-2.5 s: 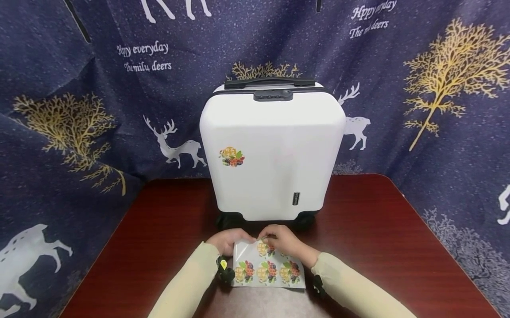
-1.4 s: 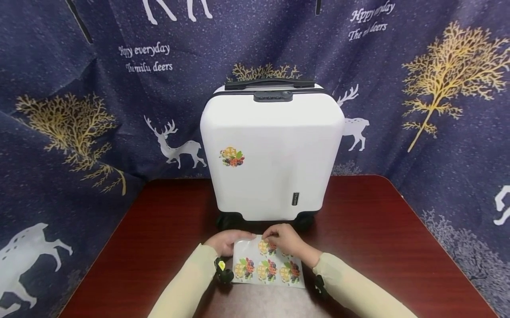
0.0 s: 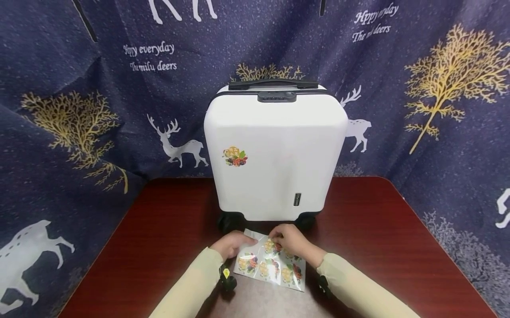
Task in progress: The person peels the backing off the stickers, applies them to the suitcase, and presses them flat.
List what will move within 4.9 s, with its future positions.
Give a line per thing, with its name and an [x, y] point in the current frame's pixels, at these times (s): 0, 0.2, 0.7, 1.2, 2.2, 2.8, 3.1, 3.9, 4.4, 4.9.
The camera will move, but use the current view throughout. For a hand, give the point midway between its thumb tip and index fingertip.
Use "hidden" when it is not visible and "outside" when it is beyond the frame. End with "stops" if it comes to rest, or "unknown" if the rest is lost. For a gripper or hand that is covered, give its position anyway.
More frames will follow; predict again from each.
gold and red fruit sticker: [272, 246] [272, 245] [273, 247] [275, 246] [278, 238] [275, 211] [275, 192] [277, 173] [277, 163] [274, 157]
right hand: [271, 241] [271, 240] [273, 241] [275, 240] [279, 233] [279, 206] [282, 187] [286, 168] [286, 159] [283, 155]

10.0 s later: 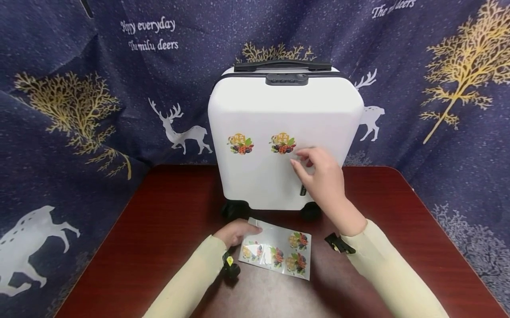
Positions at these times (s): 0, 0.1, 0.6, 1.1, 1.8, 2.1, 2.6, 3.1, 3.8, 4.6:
glossy white sticker backing sheet: [276, 248] [276, 249] [276, 249] [276, 249] [276, 249] [276, 250] [279, 259] stops
left hand: [260, 235] [261, 235] [261, 235] [260, 235] [260, 235] [260, 235] [264, 231] [284, 239] stops
right hand: [293, 158] [294, 164] [296, 203] [297, 224] [301, 234] [300, 241] [299, 246] [299, 247] [291, 238] [290, 238]

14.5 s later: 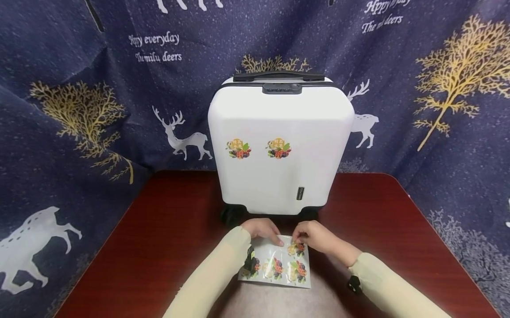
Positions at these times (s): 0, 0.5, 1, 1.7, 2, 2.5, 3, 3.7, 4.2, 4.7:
gold and red fruit sticker: [297, 247] [298, 247] [298, 247] [300, 248] [304, 249] [302, 233] [307, 208] [314, 175] [315, 161] [319, 153]
right hand: [294, 243] [296, 244] [298, 245] [299, 245] [302, 243] [305, 228] [312, 204] [323, 171] [325, 157] [331, 149]

